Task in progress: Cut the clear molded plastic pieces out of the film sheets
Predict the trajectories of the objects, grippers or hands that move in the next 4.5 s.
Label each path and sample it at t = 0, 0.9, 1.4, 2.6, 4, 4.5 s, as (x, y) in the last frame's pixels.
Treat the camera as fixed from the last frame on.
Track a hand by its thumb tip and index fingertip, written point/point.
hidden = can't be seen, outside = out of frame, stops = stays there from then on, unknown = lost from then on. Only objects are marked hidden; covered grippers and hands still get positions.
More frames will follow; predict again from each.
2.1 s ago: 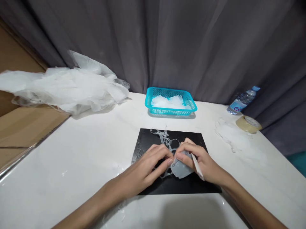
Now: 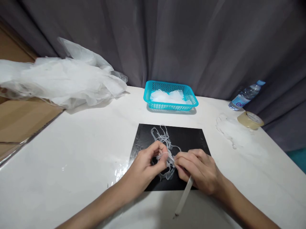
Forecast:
white craft knife: (185, 192) (197, 186) (196, 192) (205, 191) (189, 199) (201, 195)
clear molded plastic piece: (170, 158) (176, 145) (172, 142) (168, 174) (168, 179) (167, 179)
stringy plastic film trimmings: (165, 151) (167, 156) (161, 158) (166, 143) stops
left hand: (168, 153)/(165, 160) (172, 156)/(174, 155) (168, 157)/(167, 156) (173, 159)/(170, 164) (174, 159)/(171, 168) (177, 161)/(173, 168)
right hand: (179, 163)/(174, 163) (184, 153)/(185, 153) (176, 158)/(177, 158) (178, 162)/(177, 163) (182, 162)/(179, 168) (180, 160)/(173, 159)

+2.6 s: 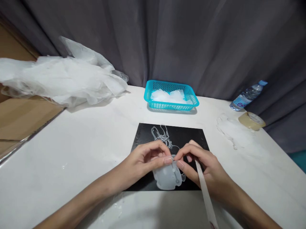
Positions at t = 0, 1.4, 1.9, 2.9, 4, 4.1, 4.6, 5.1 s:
white craft knife: (205, 192) (189, 199) (200, 195) (194, 201) (216, 171) (219, 186) (197, 190) (206, 151)
clear molded plastic piece: (167, 174) (167, 179) (166, 179) (164, 176) (169, 177) (170, 174) (171, 173) (176, 181)
stringy plastic film trimmings: (166, 143) (166, 143) (164, 142) (166, 143) (180, 149) (176, 150) (170, 151) (179, 145)
left hand: (173, 159)/(169, 164) (174, 159)/(170, 168) (176, 161)/(172, 168) (180, 173)/(175, 177) (178, 173)/(176, 174) (177, 172)/(175, 174) (174, 173)/(177, 174) (173, 181)/(174, 185)
right hand: (178, 162)/(176, 163) (182, 162)/(179, 168) (180, 160)/(173, 159) (183, 167)/(182, 172) (197, 152)/(194, 145) (193, 159)/(191, 153) (182, 175)/(179, 166) (209, 143)/(204, 144)

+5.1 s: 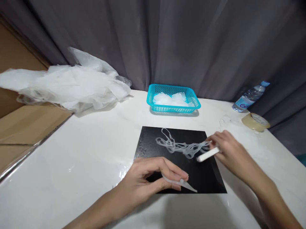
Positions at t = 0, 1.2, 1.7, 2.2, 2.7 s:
white craft knife: (209, 153) (258, 128) (230, 139) (225, 138) (221, 136)
clear molded plastic piece: (180, 183) (175, 157) hidden hidden hidden
stringy plastic film trimmings: (182, 147) (236, 136) hidden hidden hidden
left hand: (177, 184)/(178, 187) (173, 153)/(171, 156) (158, 142)/(158, 141) (71, 81)/(63, 73) (63, 69)/(57, 64)
right hand: (212, 145)/(207, 146) (257, 122)/(255, 120) (226, 128)/(221, 132) unknown

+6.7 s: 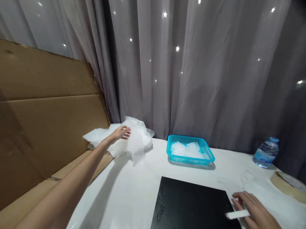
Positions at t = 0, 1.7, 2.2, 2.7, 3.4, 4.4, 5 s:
white craft knife: (239, 214) (236, 219) (234, 223) (217, 225) (137, 159) (135, 155) (135, 172)
film sheet of molded plastic pieces: hidden hidden hidden hidden (131, 170) (138, 183) (137, 192)
left hand: (133, 129)/(131, 128) (117, 110)/(114, 108) unknown
right hand: (234, 201)/(232, 200) (231, 202)/(229, 203) (231, 206)/(227, 206) (213, 206)/(207, 205) (137, 159)/(137, 157) (136, 151)/(134, 154) (137, 167)/(133, 170)

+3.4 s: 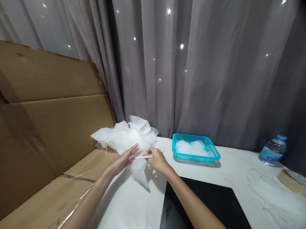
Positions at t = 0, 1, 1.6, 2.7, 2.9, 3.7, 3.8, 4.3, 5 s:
white craft knife: (144, 156) (143, 152) (142, 169) (166, 161) (172, 157) (158, 168) (163, 168) (174, 165) (227, 155)
film sheet of molded plastic pieces: (139, 167) (147, 179) (145, 188) (147, 188) (147, 188) (147, 192) (147, 191) (144, 182) (182, 171)
right hand: (144, 156)/(144, 155) (143, 148)/(141, 151) (144, 164)/(140, 167) (162, 152)/(157, 159) (163, 148)/(157, 155) (148, 163)/(148, 168) (154, 157)/(151, 165) (163, 163)/(169, 141) (205, 151)/(206, 154)

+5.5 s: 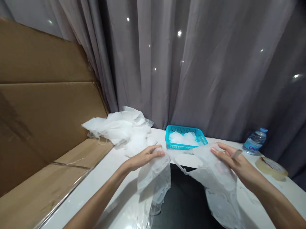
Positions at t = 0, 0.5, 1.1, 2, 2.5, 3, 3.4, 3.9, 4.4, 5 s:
white craft knife: (236, 155) (224, 168) (210, 181) (187, 162) (211, 155) (235, 161) outside outside (229, 116) outside
film sheet of molded plastic pieces: (184, 167) (173, 174) (179, 184) (181, 188) (182, 180) (185, 175) (184, 201) (182, 205) (190, 141) (187, 193)
left hand: (166, 153)/(163, 158) (167, 151)/(163, 151) (171, 167)/(167, 165) (175, 176)/(183, 168) (166, 163)/(162, 160) (167, 160)/(158, 160) (160, 197)/(166, 201) (153, 201)/(159, 195) (166, 117)/(165, 117) (143, 204)/(154, 201)
right hand: (211, 148)/(208, 152) (209, 165)/(209, 169) (207, 180)/(206, 181) (186, 171)/(181, 168) (202, 158)/(208, 163) (216, 159)/(222, 164) (217, 228)/outside (219, 228)/outside (221, 120)/(224, 121) (230, 226)/(227, 228)

